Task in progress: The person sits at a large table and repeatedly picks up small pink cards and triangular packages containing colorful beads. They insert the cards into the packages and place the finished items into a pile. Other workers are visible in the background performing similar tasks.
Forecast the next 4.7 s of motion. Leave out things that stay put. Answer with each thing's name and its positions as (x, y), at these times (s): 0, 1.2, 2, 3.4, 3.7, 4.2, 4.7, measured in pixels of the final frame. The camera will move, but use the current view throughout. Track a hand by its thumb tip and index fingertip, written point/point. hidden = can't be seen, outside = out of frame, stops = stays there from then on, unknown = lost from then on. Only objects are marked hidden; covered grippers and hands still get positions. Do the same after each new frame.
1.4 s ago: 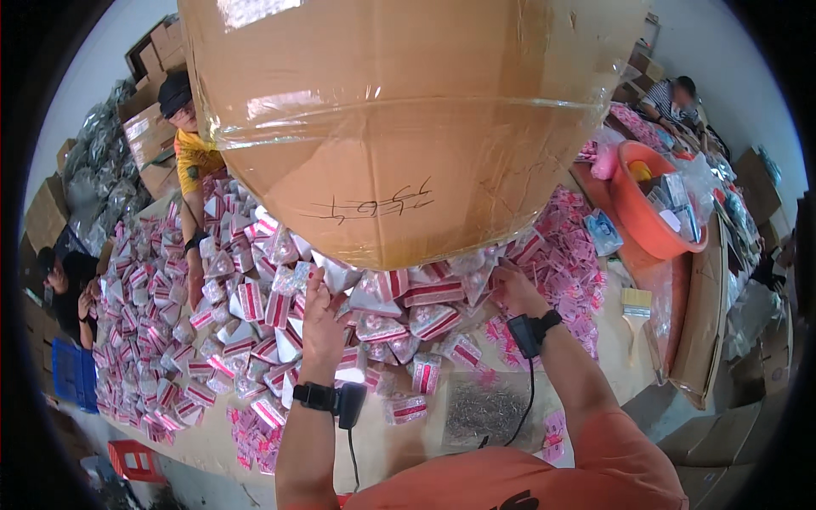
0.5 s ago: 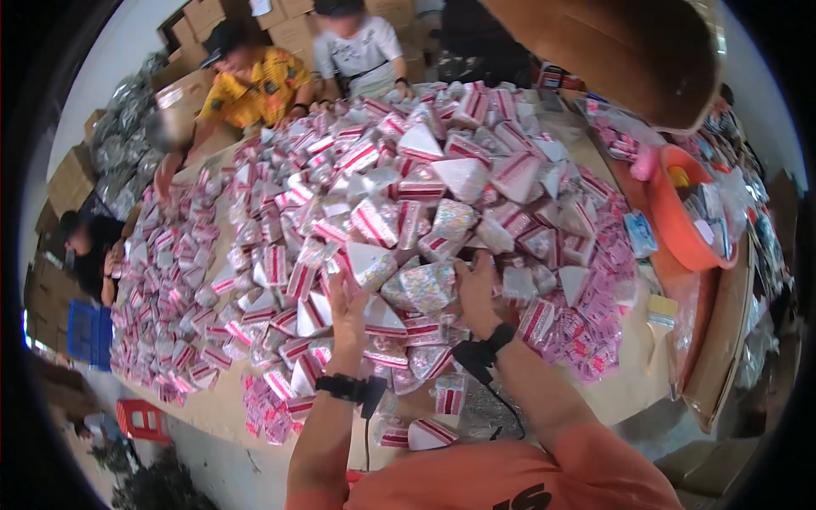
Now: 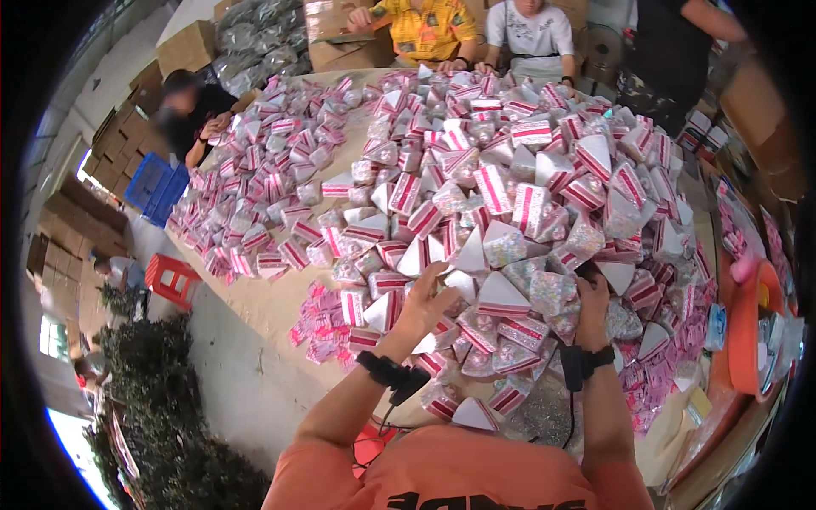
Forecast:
left hand: (454, 291)/(446, 263) (452, 440)/(465, 424) (432, 434)/(448, 425) (585, 463)/(580, 461) (608, 434)/(607, 439) (612, 415)/(607, 418) (622, 390)/(623, 393)
right hand: (579, 277)/(583, 272) (626, 411)/(627, 419) (574, 468)/(591, 456) (618, 438)/(637, 423) (658, 414)/(647, 409) (640, 397)/(639, 388) (634, 398)/(645, 378)

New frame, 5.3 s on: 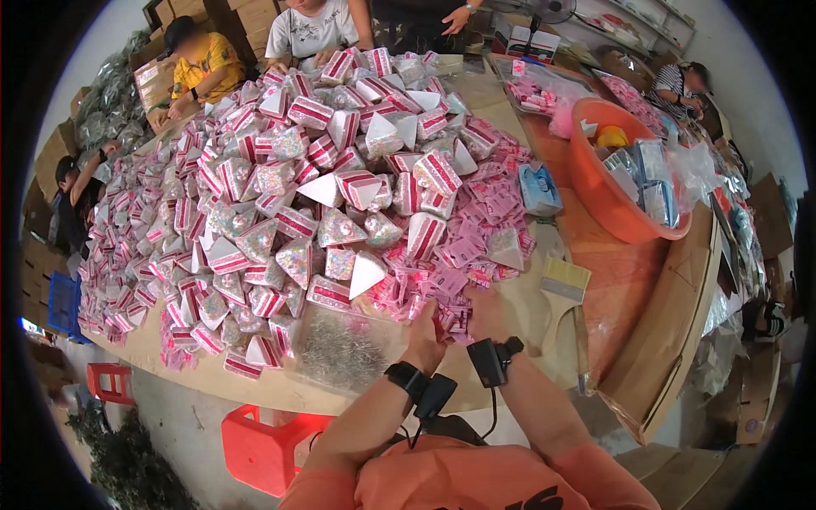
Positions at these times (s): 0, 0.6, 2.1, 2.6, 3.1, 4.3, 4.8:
blue plastic packet: (539, 190) (539, 190) (535, 48) outside (537, 18) hidden hidden
bunch of pink cards: (451, 319) (454, 320) hidden hidden (451, 333) (456, 337) (442, 312)
left hand: (432, 300)/(444, 299) (438, 302)/(448, 300) (426, 315)/(428, 320) (428, 325)/(428, 326) (431, 327)/(430, 328) (433, 328)/(437, 331) (420, 317)/(423, 300)
right hand: (472, 313)/(461, 291) (474, 300)/(478, 289) (542, 70)/(547, 62) (519, 16)/(522, 10) (532, 28)/(532, 18) outside (585, 99)/(575, 61)

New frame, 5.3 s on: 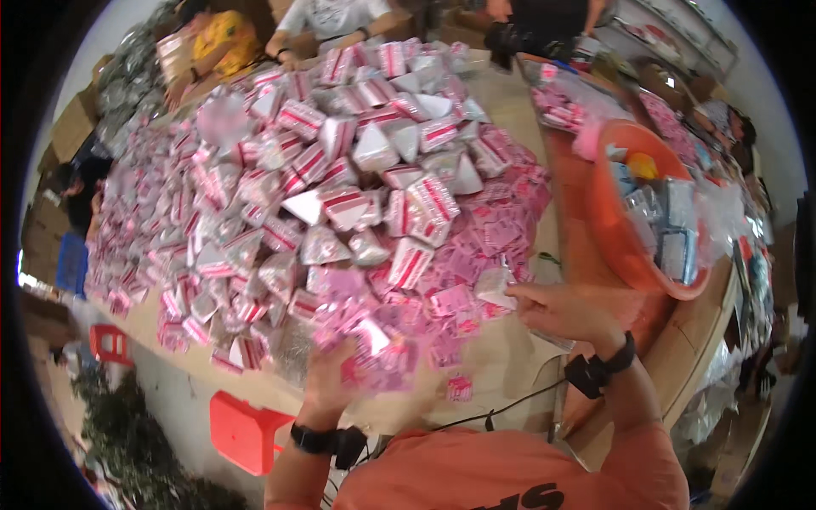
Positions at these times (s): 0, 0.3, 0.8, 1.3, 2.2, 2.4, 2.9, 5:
bunch of pink cards: (367, 342) (334, 361) (314, 380) (253, 432) (184, 453) (153, 426) (112, 365) (162, 318)
left hand: (368, 367)/(357, 351) (315, 367)/(316, 345) (294, 380)/(295, 355) (246, 427)/(247, 411) (181, 454)/(180, 445) (150, 428)/(149, 420) (110, 367)/(110, 360) (153, 294)/(148, 280)
right hand: (522, 321)/(505, 294) (480, 333)/(462, 312) (474, 365)/(461, 341) (421, 429)/(415, 407) (341, 401)/(337, 392) (309, 413)/(310, 408) (303, 408)/(313, 410) (428, 414)/(431, 417)

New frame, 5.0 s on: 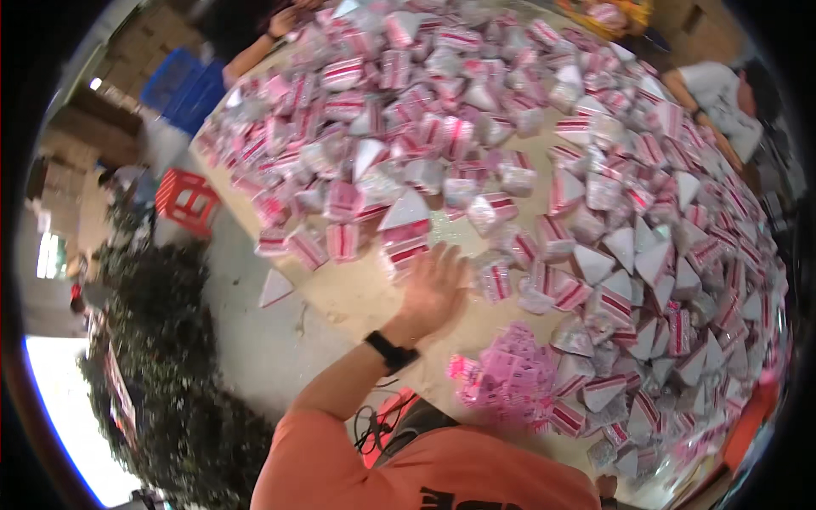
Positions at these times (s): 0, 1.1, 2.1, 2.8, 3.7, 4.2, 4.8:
triangular package with pink card: hidden hidden (370, 246) (370, 246) (376, 237) (388, 238) (341, 279)
triangular package with pink card: hidden hidden (324, 261) (324, 261) (355, 245) (369, 246) (327, 283)
left hand: (460, 292)/(460, 261) (450, 324)/(433, 294) (295, 396)/(296, 389) (289, 369)/(287, 363) (272, 355)/(273, 348) (272, 350)/(274, 344) (278, 362)/(280, 357)
right hand: (602, 481)/(601, 483) (600, 477)/(605, 475) (386, 362)/(390, 367) (350, 276)/(354, 279) (375, 232)/(382, 235) (385, 234)/(398, 240) (342, 284)/(346, 284)

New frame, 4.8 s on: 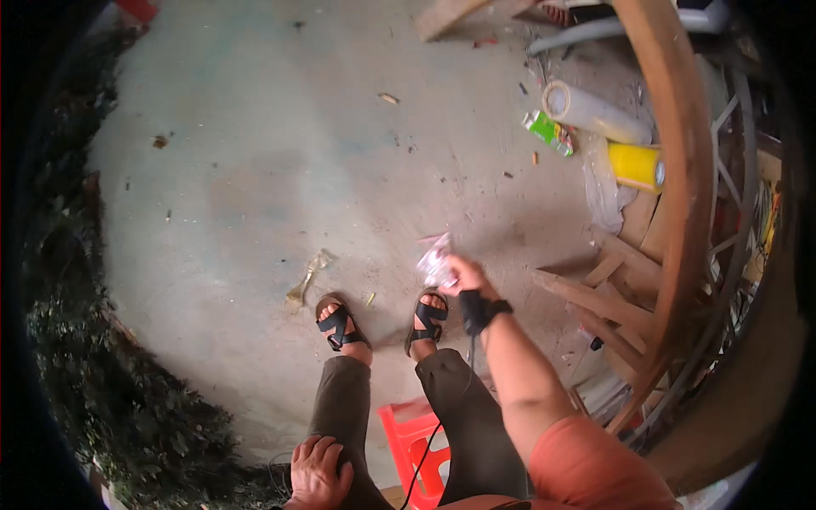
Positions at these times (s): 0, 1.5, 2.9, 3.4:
left hand: (348, 465)/(340, 447) (728, 360)/(709, 289) (699, 470)/(694, 427) (648, 479)/(660, 455)

